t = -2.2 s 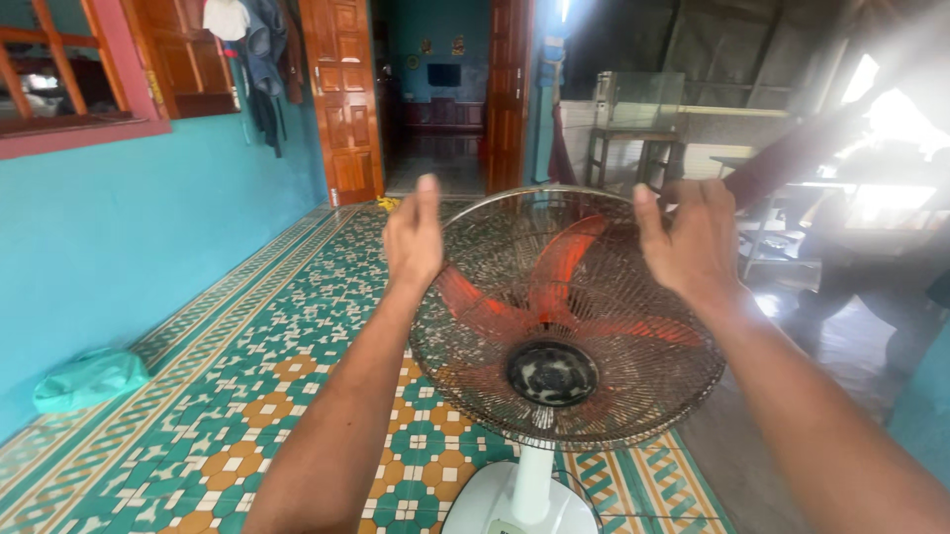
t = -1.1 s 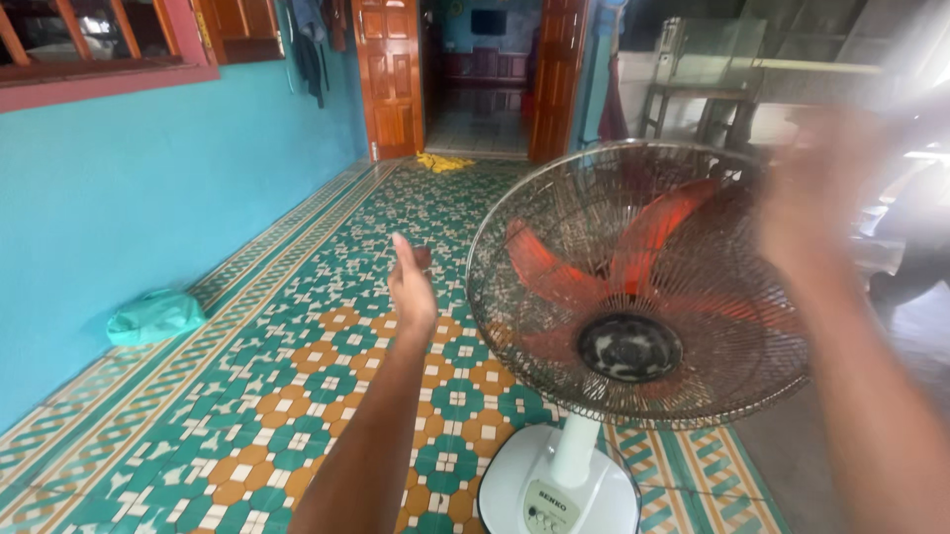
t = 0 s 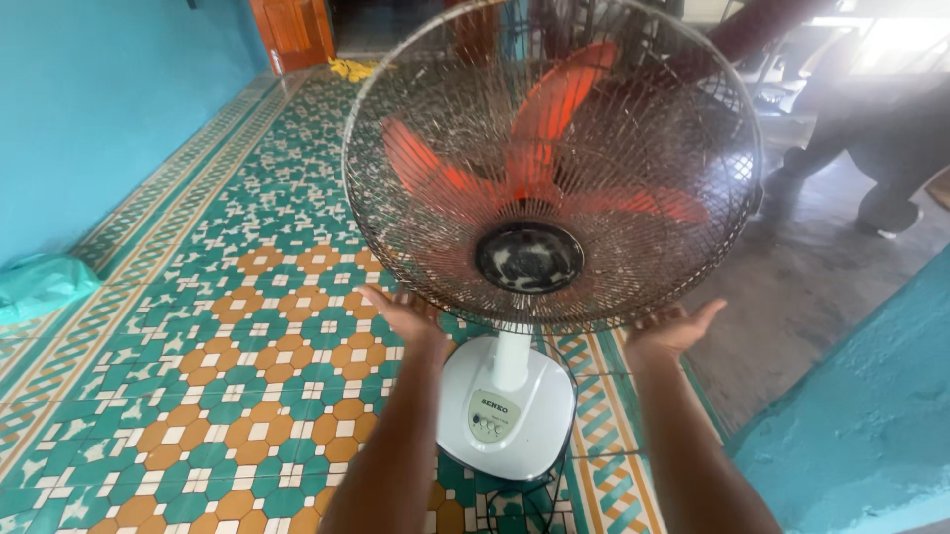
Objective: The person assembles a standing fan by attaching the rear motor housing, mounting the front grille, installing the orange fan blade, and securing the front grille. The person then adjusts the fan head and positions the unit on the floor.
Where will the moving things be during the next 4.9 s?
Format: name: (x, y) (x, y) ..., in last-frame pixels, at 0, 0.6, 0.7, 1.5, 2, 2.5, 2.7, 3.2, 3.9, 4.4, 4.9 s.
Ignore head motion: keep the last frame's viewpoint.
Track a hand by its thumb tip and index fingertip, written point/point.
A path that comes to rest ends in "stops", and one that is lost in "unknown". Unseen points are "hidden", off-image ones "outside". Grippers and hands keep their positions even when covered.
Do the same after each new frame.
standing fan with orange blades: (528, 261) (515, 274) (511, 275) (533, 288) (516, 300) (506, 281) (504, 283) (495, 266) (506, 261) stops
left hand: (362, 292)/(394, 290) (442, 344)/(464, 329) (444, 342)/(463, 329) (444, 346)/(459, 320) (438, 344)/(455, 329) (546, 359)/(574, 333) (543, 354)/(571, 331) (554, 347)/(567, 327) (502, 386)/(527, 386) (570, 528)/(564, 444) (406, 525)/(393, 457)
right hand: (718, 303)/(657, 290) (658, 322)/(637, 290) (660, 321)/(639, 291) (636, 335)/(607, 304) (670, 343)/(636, 330) (738, 285)/(698, 284) (732, 287)/(694, 271) (723, 293)/(687, 281) (554, 407)/(538, 374) (568, 425)/(497, 420) (559, 508)/(586, 457)

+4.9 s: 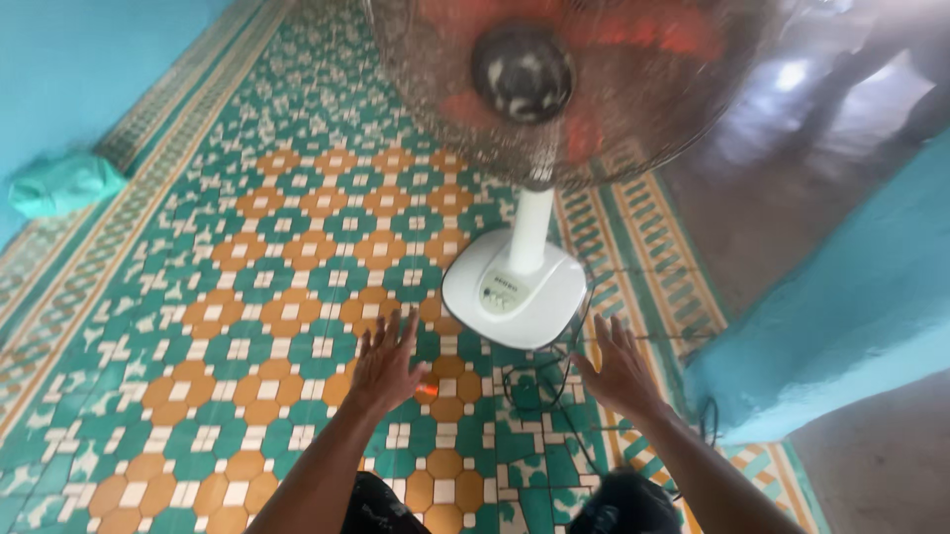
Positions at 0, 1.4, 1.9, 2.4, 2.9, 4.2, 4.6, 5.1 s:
orange screwdriver: (422, 390) (409, 424) (403, 419) (432, 380) (443, 319) hidden hidden hidden
black power cord: (561, 403) (561, 403) (575, 420) hidden hidden hidden hidden hidden
left hand: (428, 365)/(415, 309) (408, 443)/(400, 433) (403, 435)/(394, 429) (436, 388)/(438, 385) (458, 324)/(456, 343) unknown
right hand: (568, 352)/(596, 313) (625, 406)/(625, 414) (612, 455)/(605, 450) (518, 343)/(504, 346) (509, 297)/(515, 318) (218, 490)/outside unknown

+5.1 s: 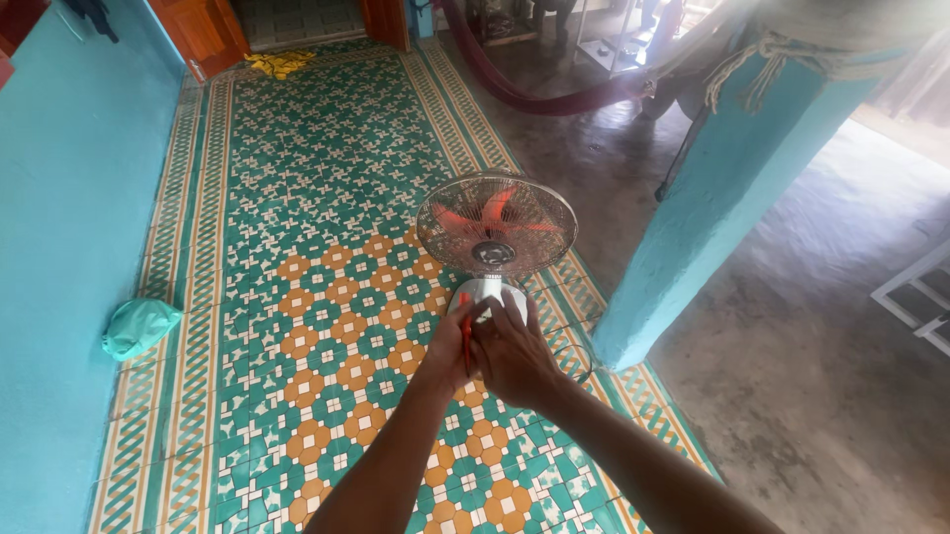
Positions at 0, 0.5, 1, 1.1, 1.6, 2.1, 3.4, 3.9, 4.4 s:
orange screwdriver: (466, 326) (423, 276) (423, 269) (424, 268) (432, 272) (433, 275) (490, 299) (490, 326) (470, 240)
left hand: (465, 302)/(495, 303) (426, 246)/(449, 245) (424, 239)/(447, 237) (425, 238)/(448, 236) (436, 243)/(454, 242) (436, 249)/(454, 249) (494, 271)/(513, 276) (489, 330)/(483, 327) (466, 244)/(461, 225)
right hand: (474, 344)/(475, 328) (610, 224)/(557, 238) (600, 230)/(554, 243) (599, 231)/(555, 244) (598, 246)/(558, 260) (593, 250)/(553, 264) (640, 273)/(602, 288) (551, 302)/(580, 254) (498, 243)/(509, 182)

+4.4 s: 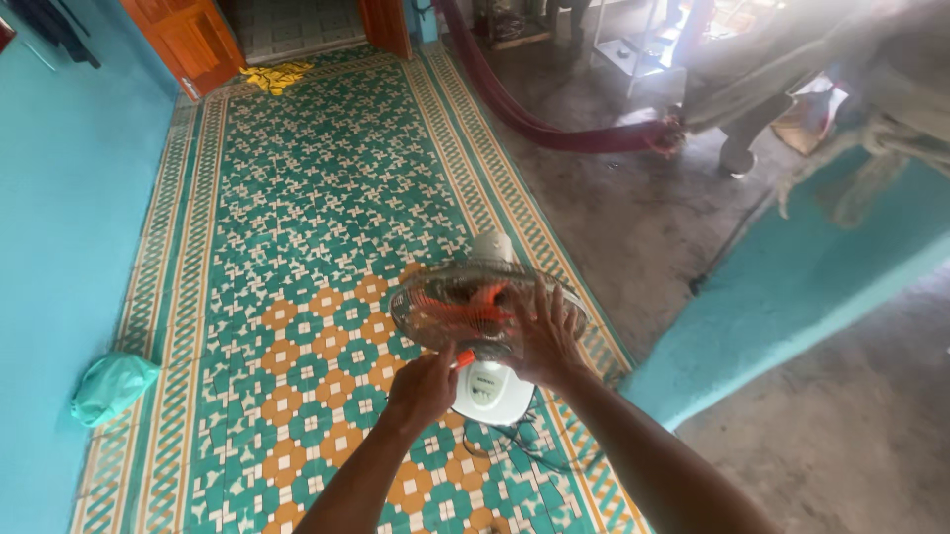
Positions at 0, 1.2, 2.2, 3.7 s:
standing fan with orange blades: (487, 326) (486, 327) (489, 374) (489, 374)
orange screwdriver: (460, 362) (449, 325) hidden outside
left hand: (455, 369)/(449, 339) (446, 334)/(431, 289) (525, 445)/(517, 439) (332, 520)/(381, 519)
right hand: (497, 366)/(512, 286) (506, 361)/(511, 287) (527, 406)/(492, 428) (431, 495)/(414, 510)

